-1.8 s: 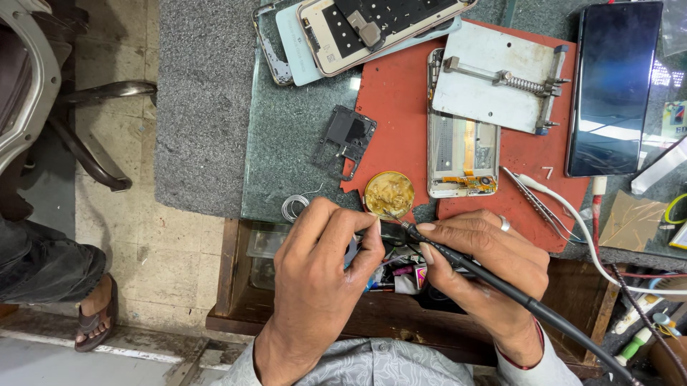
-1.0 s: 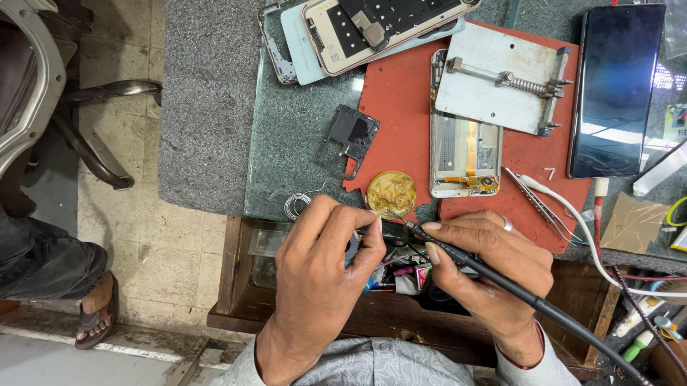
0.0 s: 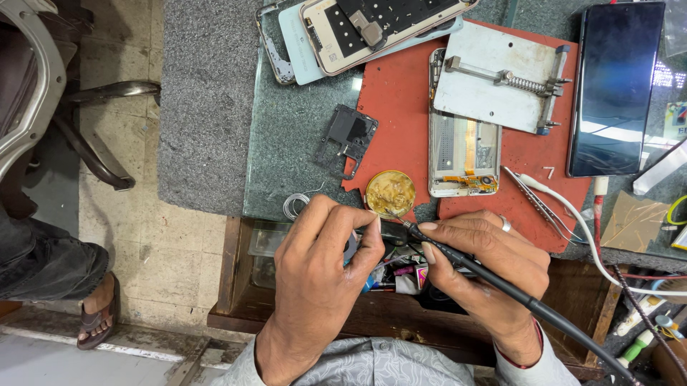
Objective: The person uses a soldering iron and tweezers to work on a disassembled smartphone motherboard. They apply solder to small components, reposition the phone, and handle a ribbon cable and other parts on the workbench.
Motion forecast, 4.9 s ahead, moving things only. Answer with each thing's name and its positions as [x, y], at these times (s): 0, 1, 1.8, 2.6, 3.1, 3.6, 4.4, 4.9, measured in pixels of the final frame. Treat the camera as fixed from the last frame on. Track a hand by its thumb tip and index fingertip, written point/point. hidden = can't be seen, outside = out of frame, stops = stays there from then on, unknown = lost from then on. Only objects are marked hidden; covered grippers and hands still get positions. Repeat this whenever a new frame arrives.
black soldering iron: [488, 278] [498, 290] [488, 290] [475, 297] [475, 299] [485, 296] [421, 250] [647, 310]
round yellow flux tin: [390, 194] [390, 194] [390, 194] [390, 194] [390, 194] [390, 194] [383, 204] [608, 195]
small dark jumper wire spool: [350, 249] [353, 264] [358, 260] [349, 265] [350, 266] [344, 272] [319, 293] [353, 290]
left hand: [374, 225]/[365, 225] [378, 243]/[367, 240] [378, 240]/[369, 237] [371, 242]/[362, 242] [371, 244]/[362, 243] [366, 247]/[357, 247] [366, 282]/[358, 272] [398, 277]/[390, 269]
right hand: [426, 241]/[436, 221] [440, 252]/[448, 238] [429, 255]/[436, 238] [419, 259]/[425, 243] [418, 259]/[427, 244] [432, 256]/[438, 239] [379, 238]/[392, 213] [575, 237]/[676, 229]

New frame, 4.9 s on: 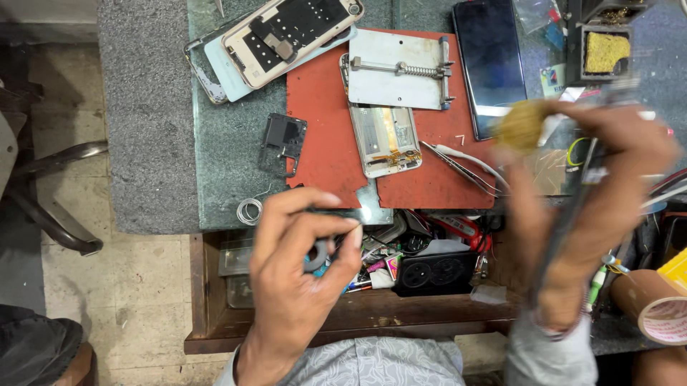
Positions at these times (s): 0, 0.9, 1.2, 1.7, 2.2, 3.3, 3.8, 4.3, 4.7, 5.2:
black soldering iron: [569, 209] [469, 206] [445, 188] [452, 186] [454, 184] [463, 196] [456, 196] [491, 191] [472, 200] [464, 198]
round yellow flux tin: [521, 127] [570, 118] stops
small dark jumper wire spool: [316, 255] [351, 206] [364, 188] [364, 188] [364, 187] [352, 208] [352, 205] [364, 194] [362, 182] [361, 180]
left hand: [356, 235]/[346, 227] [387, 183]/[383, 174] [386, 174]/[380, 159] [381, 165]/[375, 157] [384, 166]/[376, 154] [391, 191]/[387, 173] [393, 192]/[388, 177] [388, 174]/[382, 164] [385, 167]/[378, 157] [381, 165]/[373, 152]
right hand: [501, 166]/[569, 132] [450, 170]/[449, 152] [427, 160]/[425, 138] [432, 163]/[433, 141] [423, 158]/[437, 139] [431, 181]/[449, 170] [426, 181]/[443, 172] [473, 186]/[480, 141] [448, 175]/[461, 161] [439, 175]/[446, 162]

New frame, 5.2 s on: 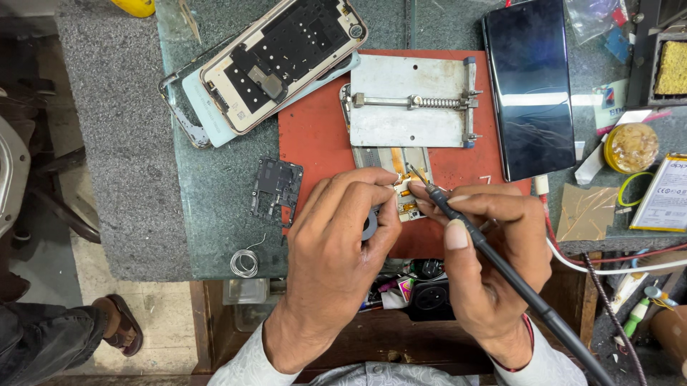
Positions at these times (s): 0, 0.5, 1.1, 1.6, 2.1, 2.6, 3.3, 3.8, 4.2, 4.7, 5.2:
black soldering iron: [488, 251] [502, 253] [501, 246] [504, 246] [566, 220] [523, 226] [522, 224] [515, 228] stops
small dark jumper wire spool: [368, 224] [367, 213] [367, 205] stops
right hand: [460, 220]/[469, 204] [464, 218]/[470, 213] [461, 214]/[465, 215] [463, 213]/[467, 197] [527, 199]/[515, 194] [472, 199]/[482, 187] [471, 200]/[480, 185] [465, 201]/[475, 190] stops

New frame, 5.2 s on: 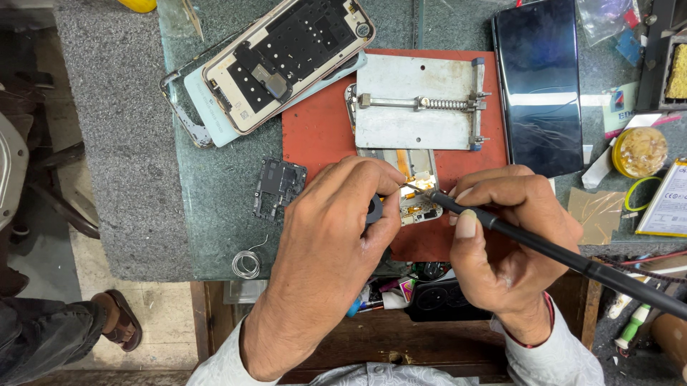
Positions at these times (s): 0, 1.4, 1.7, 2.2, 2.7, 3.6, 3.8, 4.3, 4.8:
right hand: [466, 206]/[478, 196] [476, 208]/[489, 197] [481, 212]/[495, 199] [471, 213]/[487, 200] [468, 211]/[481, 199] [463, 209]/[476, 197] [465, 208]/[476, 195] [466, 208]/[479, 196] [474, 210]/[486, 196]

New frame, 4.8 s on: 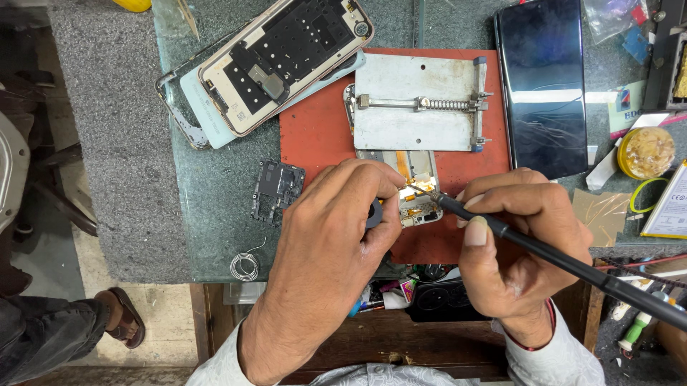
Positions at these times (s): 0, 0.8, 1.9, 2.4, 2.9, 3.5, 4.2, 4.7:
black soldering iron: [526, 241] [536, 233] outside outside hidden hidden hidden hidden
small dark jumper wire spool: [372, 213] [373, 230] [361, 251] [360, 249] [365, 247] [375, 250] [372, 247] [369, 244]
thin flat metal blade: hidden hidden hidden hidden hidden [588, 147] [638, 124] [410, 219]
left hand: [395, 208]/[388, 197] [404, 224]/[393, 199] [382, 241]/[372, 220] [378, 242]/[372, 229] [380, 238]/[378, 227] [387, 246]/[385, 231] [385, 244]/[380, 228] [379, 250]/[378, 227]
right hand: [476, 213]/[489, 199] [507, 206]/[498, 173] outside outside [635, 152]/[652, 141] [586, 145]/[604, 140] [656, 139]/[666, 128] [419, 224]/[423, 211]

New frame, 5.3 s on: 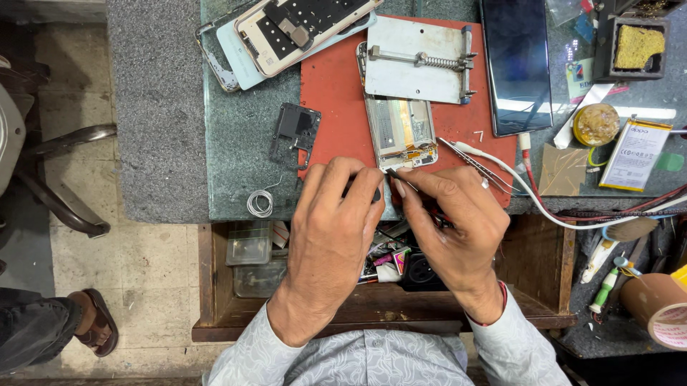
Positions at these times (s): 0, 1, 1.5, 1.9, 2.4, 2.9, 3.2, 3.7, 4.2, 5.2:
small dark jumper wire spool: [374, 194] [370, 193] [372, 194] [373, 193] [366, 194] [328, 134] [334, 89] [337, 99] stops
thin flat metal blade: [397, 177] [390, 182] [392, 177] [388, 184] [408, 174] [564, 122] [561, 115] stops
left hand: [381, 208]/[379, 176] [377, 199]/[375, 174] [378, 202]/[379, 175] [377, 200]/[376, 175] [378, 195]/[373, 177] [334, 146]/[333, 99] [332, 107]/[338, 52] [321, 137]/[332, 97] [350, 111]/[358, 70] [382, 125]/[398, 92]
right hand: [402, 184]/[410, 169] [403, 188]/[405, 177] [400, 185]/[408, 172] [395, 191]/[399, 180] [416, 181]/[423, 172] [583, 131]/[581, 127] [578, 138]/[578, 123] [478, 141]/[488, 134] [405, 165]/[437, 146] [405, 155]/[405, 148]

